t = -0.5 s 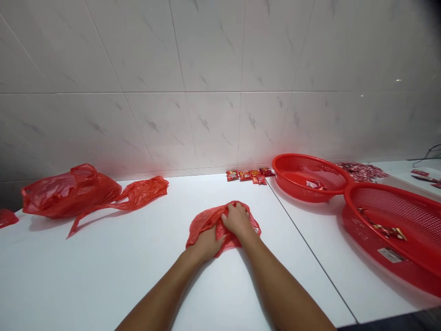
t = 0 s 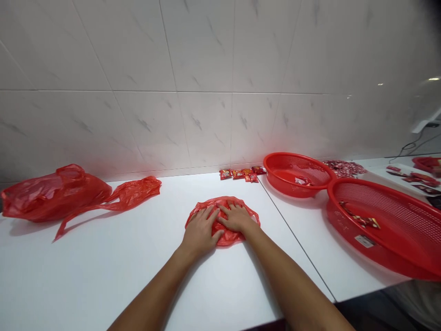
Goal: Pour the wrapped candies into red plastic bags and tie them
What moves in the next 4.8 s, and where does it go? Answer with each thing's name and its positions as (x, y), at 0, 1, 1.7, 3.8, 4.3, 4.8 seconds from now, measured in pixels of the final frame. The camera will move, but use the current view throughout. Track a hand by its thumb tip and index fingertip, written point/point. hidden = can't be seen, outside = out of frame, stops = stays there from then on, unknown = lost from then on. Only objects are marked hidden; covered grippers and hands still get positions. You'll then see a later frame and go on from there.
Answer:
red plastic bag: (223, 219) (230, 227) (232, 228) hidden (217, 218) (216, 218)
large red plastic colander: (389, 225) (389, 225) (417, 230) (203, 194) (280, 158) (315, 183)
bunch of wrapped candies: (362, 219) (362, 219) (365, 217) hidden (221, 212) (221, 212)
left hand: (220, 230)/(218, 212) (224, 240)/(216, 214) (225, 242)/(218, 213) unknown
right hand: (217, 218)/(219, 205) (283, 218)/(273, 221) (408, 264)/(397, 256) (244, 209)/(242, 209) (271, 198)/(270, 195) unknown

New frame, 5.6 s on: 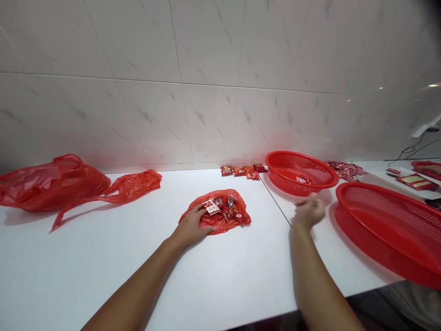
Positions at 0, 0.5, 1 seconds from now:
left hand: (212, 227)/(212, 210) (213, 226)/(205, 199) (205, 213)/(206, 202)
right hand: (311, 196)/(306, 203) (250, 201)/(253, 210) unknown

